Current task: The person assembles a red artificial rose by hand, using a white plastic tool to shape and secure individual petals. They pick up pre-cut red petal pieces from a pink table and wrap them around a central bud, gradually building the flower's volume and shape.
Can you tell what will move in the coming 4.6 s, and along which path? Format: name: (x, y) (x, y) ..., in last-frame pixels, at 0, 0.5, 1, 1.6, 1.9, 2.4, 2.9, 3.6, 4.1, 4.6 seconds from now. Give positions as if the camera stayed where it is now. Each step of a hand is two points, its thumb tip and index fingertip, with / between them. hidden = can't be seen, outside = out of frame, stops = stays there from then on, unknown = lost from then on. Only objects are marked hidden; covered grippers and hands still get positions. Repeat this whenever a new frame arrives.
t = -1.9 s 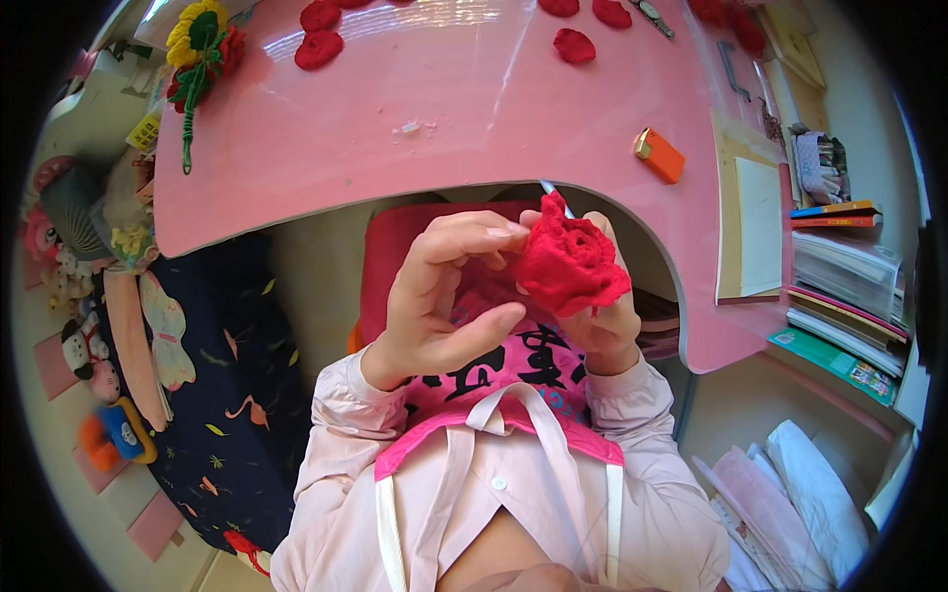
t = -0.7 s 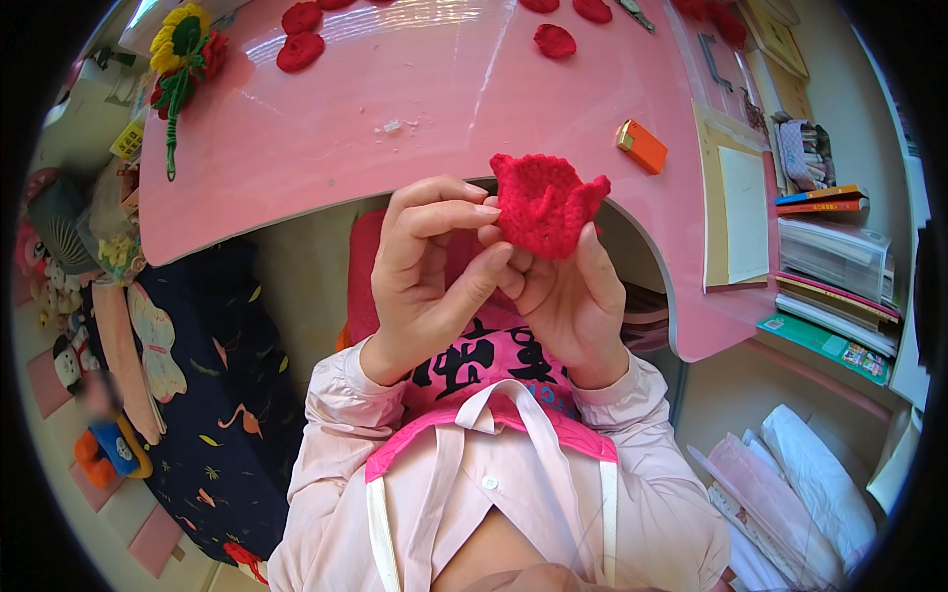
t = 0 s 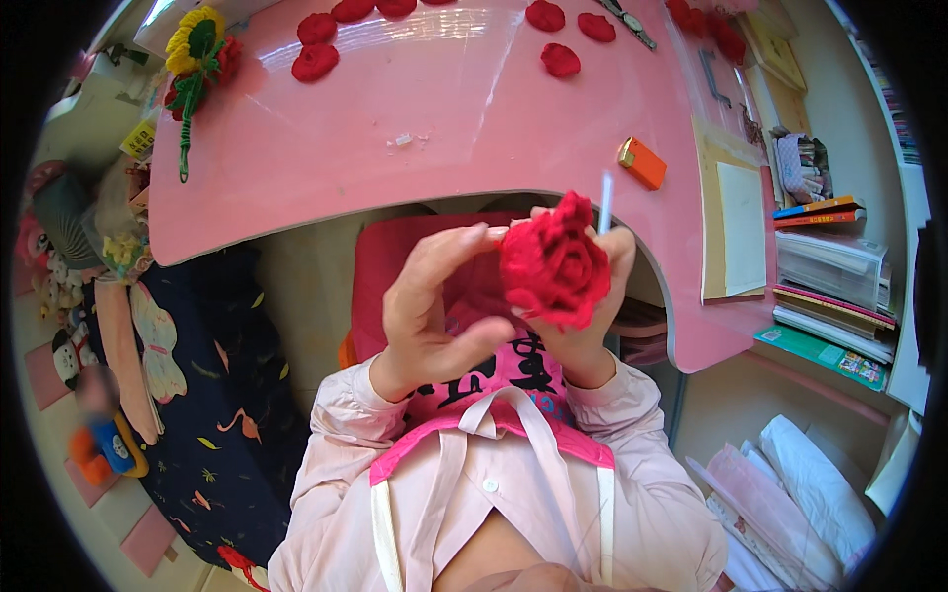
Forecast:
red crocheted rose: (555, 266) (489, 265) (459, 248) (452, 243) (548, 236) (585, 240) (492, 259) (411, 183) (479, 200) (487, 280)
translucent white glue stick: (604, 210) (598, 237) (613, 226) (563, 204) (578, 192) (542, 188) (602, 235) (637, 48) (618, 106) (628, 171)
red crocheted petal: (560, 61) (560, 61) (560, 61) (560, 61) (560, 61) (560, 61) (560, 61) (562, 57) (540, 125) (543, 175)
left hand: (514, 322)/(478, 232) (514, 315)/(473, 199) (491, 283)/(453, 194) (498, 279)/(456, 172) (421, 243)/(435, 204) (536, 285)/(534, 267) (535, 310)/(495, 180) (459, 233)/(410, 133) (518, 243)/(513, 141) (536, 320)/(501, 181)
right hand: (535, 293)/(571, 238) (479, 285)/(554, 261) (534, 260)/(586, 258) (466, 299)/(524, 239) (541, 288)/(574, 221) (637, 277)/(584, 199) (489, 286)/(553, 267) (569, 66)/(600, 58) (559, 133)/(609, 133) (557, 194)/(613, 189)

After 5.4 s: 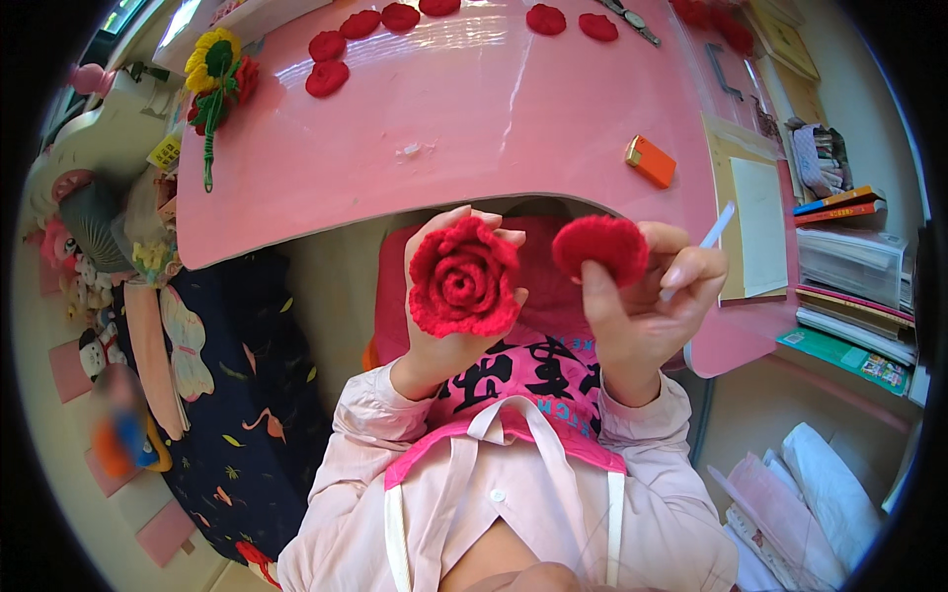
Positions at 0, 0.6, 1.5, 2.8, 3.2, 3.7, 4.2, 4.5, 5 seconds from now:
red crocheted rose: (464, 278) (486, 285) (485, 285) (497, 284) (493, 284) (468, 273) (460, 270) (456, 274) (373, 273)
translucent white glue stick: (701, 252) (668, 274) (657, 270) (619, 251) (621, 246) (614, 214) (592, 228) (581, 236) (596, 253)
red crocheted petal: (600, 250) (548, 262) (538, 250) (520, 243) hidden hidden hidden hidden hidden
left hand: (525, 298)/(466, 208) (542, 318)/(490, 212) (543, 303)/(498, 208) (544, 324)/(497, 216) (534, 316)/(493, 225) (515, 303)/(469, 219) (508, 300)/(460, 214) (507, 304)/(459, 219) (355, 341)/(395, 240)
right hand: (575, 273)/(669, 268) (534, 286)/(600, 314) (542, 273)/(603, 288) (548, 294)/(594, 277) (550, 290)/(595, 277) (543, 260)/(585, 246) (529, 270)/(565, 253) (521, 286)/(554, 268) (508, 303)/(561, 289)

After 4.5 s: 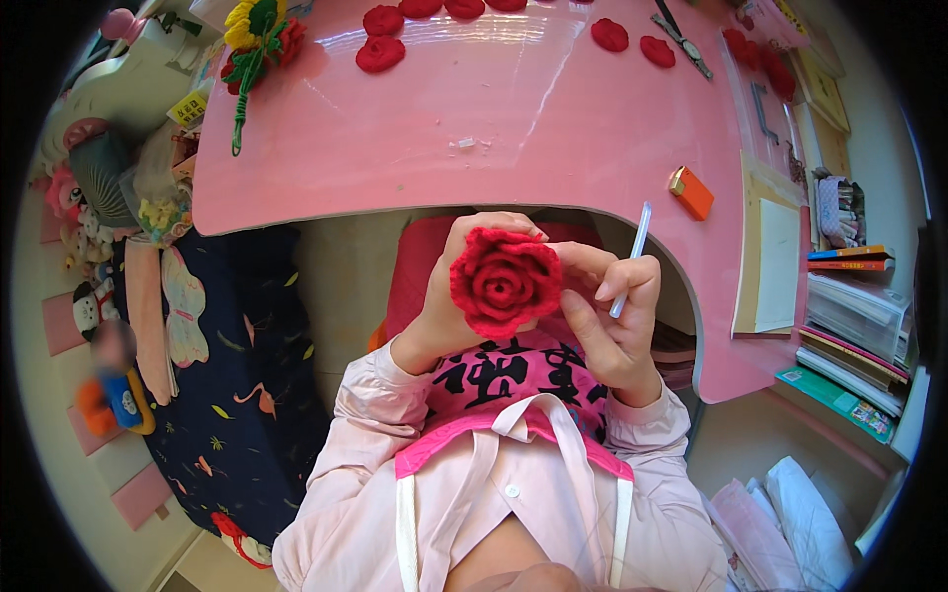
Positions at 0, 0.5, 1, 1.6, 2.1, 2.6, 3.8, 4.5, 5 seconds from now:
red crocheted rose: (505, 280) (427, 270) (466, 268) (515, 311) (514, 279) (555, 335) (513, 302) stops
translucent white glue stick: (633, 260) (650, 280) (623, 287) (634, 268) (664, 257) (624, 237) (568, 220) stops
orange lighter: (690, 192) (690, 192) (690, 192) (690, 192) (690, 192) (690, 192) (620, 197) stops
left hand: (548, 314)/(517, 225) (397, 338)/(454, 238) (482, 357)/(505, 233) (559, 348)/(535, 231) (546, 303)/(521, 229) (562, 382)/(584, 305) (529, 356)/(550, 280) unknown
right hand: (566, 299)/(605, 288) (557, 317)/(614, 311) (501, 304)/(568, 320) (551, 293)/(607, 305) (599, 304)/(601, 281) (628, 313)/(551, 257) (599, 212)/(637, 168) (607, 210)/(641, 172) (607, 211)/(641, 176)

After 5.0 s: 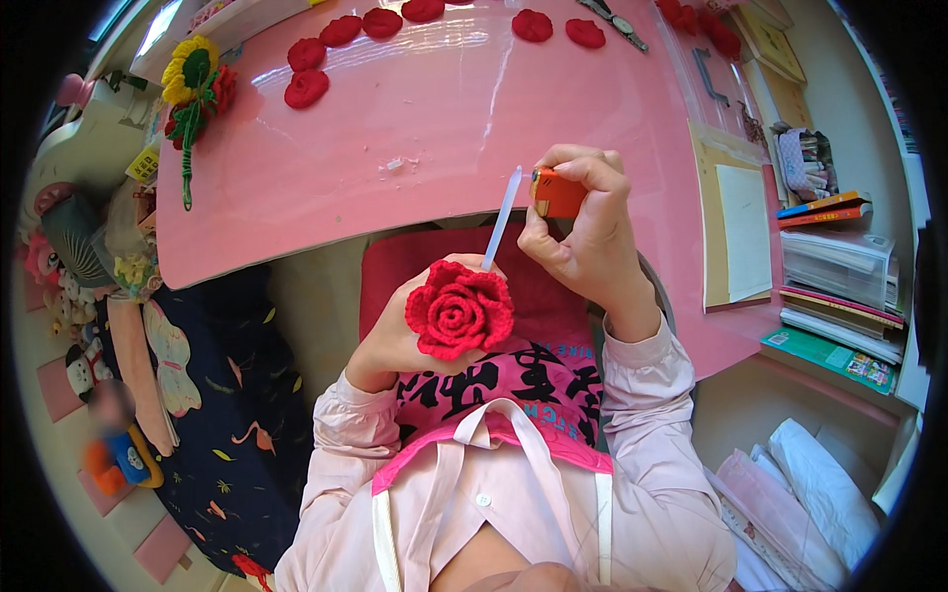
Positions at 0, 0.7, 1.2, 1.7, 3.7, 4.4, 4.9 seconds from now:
red crocheted rose: (459, 311) (450, 311) (452, 306) (454, 290) (417, 285) (414, 285) (408, 279)
translucent white glue stick: (502, 221) (494, 223) (494, 214) (582, 239) (523, 333) (495, 331) (489, 337)
orange lighter: (558, 194) (546, 202) (618, 159) stops
left hand: (485, 360)/(497, 284) (480, 365)/(493, 287) (487, 352)/(493, 280) (491, 324)/(468, 246) (419, 341)/(450, 250) (406, 339)/(448, 242) (382, 329)/(441, 241)
right hand: (545, 208)/(567, 168) (524, 215)/(557, 176) (540, 246)/(530, 209) (542, 271)/(556, 229) (504, 329)/(510, 321) (481, 323)/(481, 311) (476, 327)/(475, 315)

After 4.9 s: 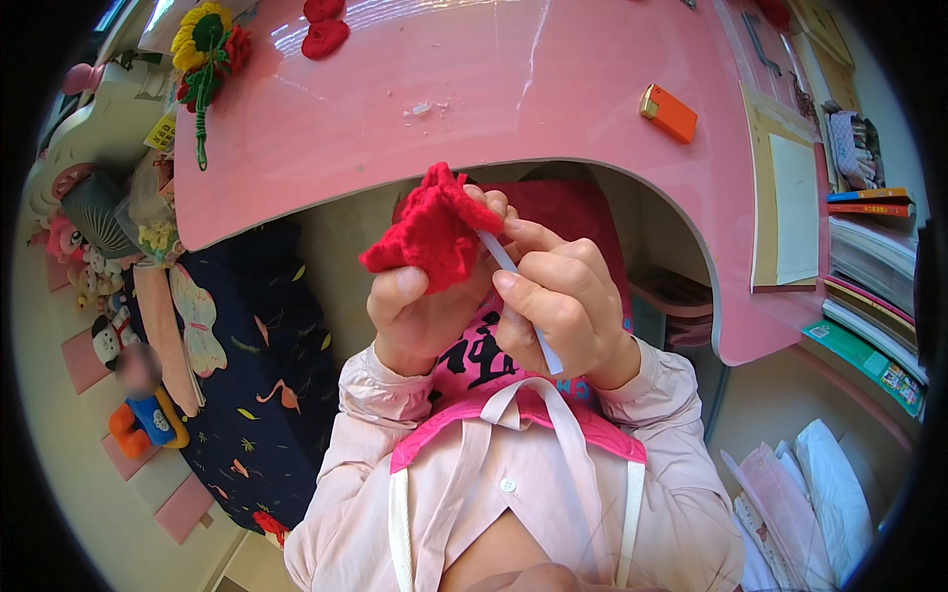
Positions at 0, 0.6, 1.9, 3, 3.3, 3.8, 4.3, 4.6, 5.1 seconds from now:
red crocheted rose: (431, 231) (387, 202) (499, 268) (507, 267) (505, 266) (541, 246) (514, 266) (511, 270) (510, 223)
translucent white glue stick: (521, 300) (517, 316) (594, 238) (603, 229) (603, 227) (612, 214) (621, 248) (601, 244) (601, 230)
left hand: (399, 288)/(470, 190) (367, 219)/(420, 162) (516, 347)/(463, 175) (489, 246)/(489, 174) (485, 237)/(499, 198) (454, 250)/(470, 189) (471, 228)/(474, 208) (472, 225)/(476, 213) (527, 295)/(468, 157)
right hand: (508, 288)/(506, 275) (494, 319)/(502, 304) (487, 308)/(563, 239) (513, 292)/(581, 235) (524, 293)/(584, 236) (538, 291)/(598, 221) (520, 289)/(595, 257) (513, 290)/(580, 260) (516, 282)/(581, 235)

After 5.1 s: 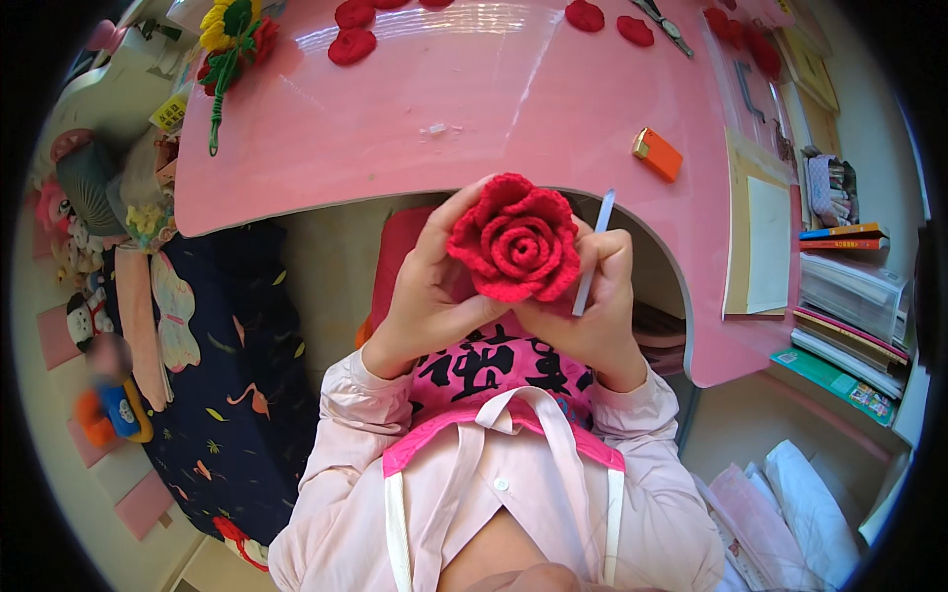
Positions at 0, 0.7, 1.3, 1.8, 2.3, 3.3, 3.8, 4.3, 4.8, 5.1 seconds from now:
red crocheted rose: (514, 241) (462, 258) (453, 234) (494, 267) (442, 265) (433, 267) (457, 267) (481, 256) (476, 261) (473, 278)
translucent white glue stick: (594, 253) (598, 262) (560, 237) (575, 253) (568, 267) (590, 297) (575, 273) (584, 286) (586, 292) (592, 297)
left hand: (524, 308)/(484, 177) (509, 306)/(468, 203) (502, 277)/(436, 175) (530, 329)/(491, 189) (441, 309)/(430, 208) (407, 321)/(437, 232) (456, 335)/(452, 216) (471, 297)/(465, 221) (485, 284)/(474, 256) (510, 308)/(496, 278)
right hand: (513, 296)/(577, 256) (524, 296)/(586, 268) (470, 300)/(541, 239) (484, 288)/(553, 261) (475, 316)/(547, 278) (477, 323)/(560, 314) (472, 319)/(551, 287) (481, 305)/(541, 308) (482, 315)/(547, 313) (488, 323)/(551, 319)

